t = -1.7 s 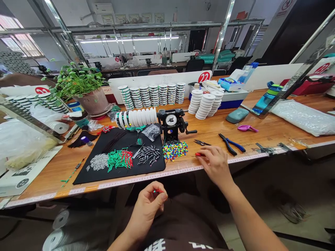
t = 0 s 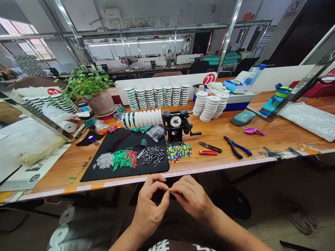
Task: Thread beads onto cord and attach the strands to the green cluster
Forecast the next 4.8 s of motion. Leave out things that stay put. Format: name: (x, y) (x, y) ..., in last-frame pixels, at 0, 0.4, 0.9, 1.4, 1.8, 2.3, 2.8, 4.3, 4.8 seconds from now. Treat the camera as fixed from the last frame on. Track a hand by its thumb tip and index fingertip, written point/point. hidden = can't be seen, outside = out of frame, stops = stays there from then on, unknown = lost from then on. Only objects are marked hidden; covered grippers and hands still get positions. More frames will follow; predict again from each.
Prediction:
small red tube bead: hidden (170, 189) (170, 189) (167, 191) (162, 191) (153, 188) (151, 190) (147, 186) (147, 185)
left hand: (166, 191)/(169, 195) (163, 194)/(167, 195) (167, 191)/(172, 191) (165, 188)/(167, 196) (160, 192)/(162, 198) (153, 192)/(155, 196) (150, 193)/(153, 195) (144, 193)/(147, 198) (145, 192)/(147, 196)
right hand: (174, 191)/(169, 194) (177, 188)/(172, 191) (173, 190)/(171, 190) (170, 191)/(170, 196) (163, 189)/(165, 195) (154, 189)/(155, 191) (150, 191)/(154, 196) (154, 167)/(155, 168) (156, 167)/(156, 167)

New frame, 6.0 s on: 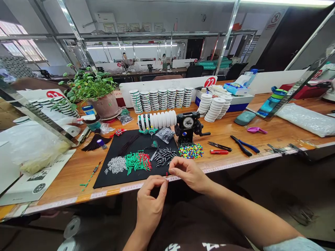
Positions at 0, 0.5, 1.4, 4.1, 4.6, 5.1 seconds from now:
right hand: (168, 169)/(171, 173) (169, 169)/(171, 174) (169, 163)/(171, 167) (238, 158)/(233, 167) (264, 182)/(274, 192) (210, 200)/(202, 203)

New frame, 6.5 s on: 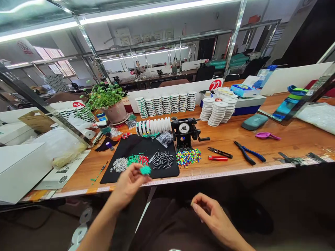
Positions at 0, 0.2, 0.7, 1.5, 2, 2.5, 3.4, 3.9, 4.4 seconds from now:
green bead cluster: (146, 170) (173, 195) (177, 204) (172, 206) (173, 209) (177, 210) (155, 197) (174, 199) (176, 201)
left hand: (148, 174)/(144, 171) (181, 202)/(177, 200) (187, 206)/(183, 213) (185, 208)/(181, 213) (183, 208)/(181, 213) (186, 212)/(183, 217) (173, 196)/(169, 202) (187, 200)/(185, 201) (188, 201)/(185, 207)
right hand: (192, 202)/(195, 211) (191, 197)/(190, 203) (190, 200)/(188, 205) (188, 201)/(184, 204) (188, 200)/(186, 203) (186, 208)/(184, 211) (207, 194)/(205, 195) (189, 203)/(186, 202) (200, 183)/(199, 187)

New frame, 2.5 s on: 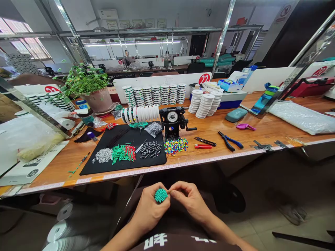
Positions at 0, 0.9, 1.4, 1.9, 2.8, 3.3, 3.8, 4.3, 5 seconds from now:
green bead cluster: (161, 195) (138, 183) (157, 184) (159, 185) (159, 188) (160, 186) (156, 186) (140, 184) (126, 172)
left hand: (171, 197)/(167, 202) (157, 182)/(153, 189) (171, 185)/(169, 186) (172, 185)/(170, 192) (171, 192)/(168, 200) (173, 189)/(167, 195) (171, 187)/(165, 193) (158, 183)/(153, 190) (143, 169)/(141, 172)
right hand: (170, 192)/(168, 196) (191, 180)/(189, 181) (173, 188)/(171, 188) (185, 170)/(184, 173) (171, 188)/(169, 191) (171, 186)/(170, 189) (175, 190)/(172, 191) (197, 180)/(196, 183) (178, 185)/(177, 189)

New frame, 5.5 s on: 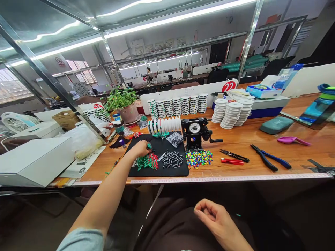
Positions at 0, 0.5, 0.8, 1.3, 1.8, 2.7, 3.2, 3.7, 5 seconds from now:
green bead cluster: (149, 146) (166, 182) (177, 195) (178, 196) (180, 201) (180, 192) (187, 198) (183, 194) (177, 198)
small green tube bead: hidden (180, 184) (193, 197) (194, 197) (194, 200) hidden hidden hidden hidden
left hand: (154, 146)/(150, 149) (180, 183)/(175, 189) (195, 199)/(189, 205) (195, 200)/(191, 207) (195, 203)/(193, 208) (195, 196)/(193, 196) (198, 200)/(192, 208) (196, 197)/(191, 204) (195, 200)/(192, 205)
right hand: (194, 209)/(196, 219) (204, 201)/(200, 204) (202, 202)/(199, 206) (202, 201)/(200, 207) (198, 200)/(196, 204) (197, 196)/(198, 202) (194, 197)/(194, 202) (197, 195)/(194, 197) (195, 203)/(191, 197)

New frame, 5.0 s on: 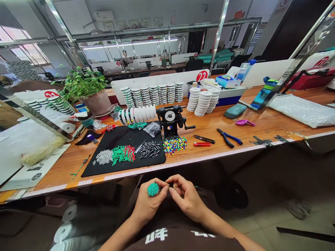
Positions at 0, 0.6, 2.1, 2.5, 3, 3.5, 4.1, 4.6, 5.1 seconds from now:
green bead cluster: (153, 189) (154, 187) (156, 184) (158, 185) (159, 186) (157, 187) (140, 179) (159, 181) (158, 182)
left hand: (170, 187)/(167, 192) (168, 187)/(166, 192) (167, 184)/(163, 192) (169, 187)/(165, 194) (170, 188)/(165, 195) (172, 189)/(166, 195) (158, 179)/(155, 185) (168, 183)/(164, 189) (167, 183)/(162, 192)
right hand: (170, 189)/(166, 185) (171, 188)/(166, 188) (172, 182)/(171, 185) (171, 185)/(167, 187) (170, 187)/(167, 189) (169, 188)/(168, 188) (187, 179)/(184, 180) (172, 184)/(172, 187) (171, 182)/(171, 185)

